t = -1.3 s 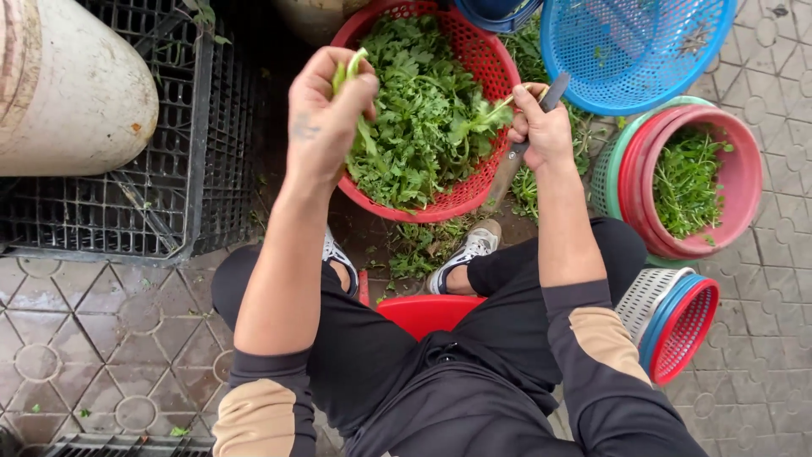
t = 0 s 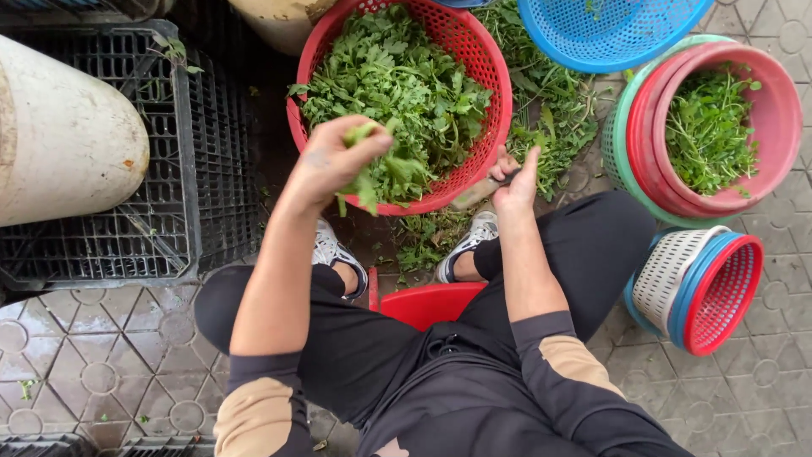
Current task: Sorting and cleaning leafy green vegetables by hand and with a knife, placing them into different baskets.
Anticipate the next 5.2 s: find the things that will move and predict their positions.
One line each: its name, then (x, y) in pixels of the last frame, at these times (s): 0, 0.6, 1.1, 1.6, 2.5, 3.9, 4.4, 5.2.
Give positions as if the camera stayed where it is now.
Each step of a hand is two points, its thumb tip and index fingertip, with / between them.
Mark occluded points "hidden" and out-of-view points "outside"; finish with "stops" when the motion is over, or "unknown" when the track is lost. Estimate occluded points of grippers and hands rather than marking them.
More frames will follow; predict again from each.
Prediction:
knife with wooden handle: (492, 184) (479, 144) (481, 131) (476, 183) (465, 191) (459, 163) (474, 160) (469, 220)
bunch of leafy green stems: (377, 165) (259, 126) (274, 115) (401, 146) (413, 168) (254, 156) (256, 151) (427, 175)
leafy green sprig: hidden (467, 104) (442, 111) (437, 134) hidden hidden hidden hidden
left hand: (392, 141)/(390, 143) (246, 76)/(249, 82) (291, 76)/(288, 83) (410, 131)/(415, 131) (430, 147)/(430, 151) (216, 92)/(266, 105) (236, 80)/(272, 96) (422, 162)/(430, 156)
right hand: (536, 143)/(512, 157) (471, 129)/(466, 123) (455, 95)/(460, 98) (470, 115)/(464, 129) (491, 123)/(444, 133) (450, 128)/(447, 120) (447, 128)/(450, 126) (476, 153)/(455, 162)

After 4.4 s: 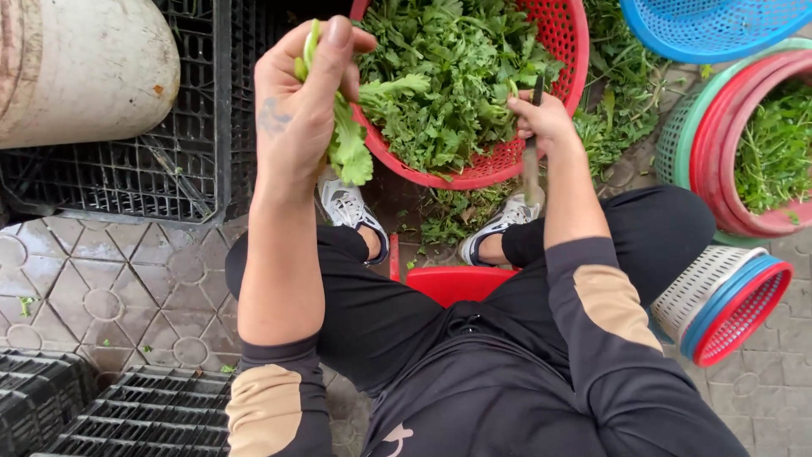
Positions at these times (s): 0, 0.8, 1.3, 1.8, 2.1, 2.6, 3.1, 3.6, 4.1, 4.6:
knife with wooden handle: (532, 142) (530, 216) (524, 226) (547, 183) (537, 203) (539, 207) (540, 211) (517, 210) (559, 186) (576, 169)
bunch of leafy green stems: (345, 121) (497, 160) (485, 179) (477, 171) (494, 164) (511, 140) (434, 101) (479, 168) (472, 198) (444, 155)
left hand: (344, 29)/(372, 53) (495, 144)/(505, 140) (505, 160)/(497, 171) (496, 139)/(493, 148) (505, 121)/(509, 131) (517, 90)/(518, 96) (441, 63)/(432, 73) (515, 152)/(496, 149) (509, 187)/(502, 184) (445, 109)/(460, 118)
right hand: (509, 102)/(513, 100) (559, 145)/(528, 150) (527, 149)/(521, 128) (608, 144)/(572, 144) (580, 133)/(538, 123) (523, 169)/(530, 161) (553, 168)/(553, 158) (526, 161)/(528, 157) (582, 112)/(578, 116) (638, 124)/(633, 131)

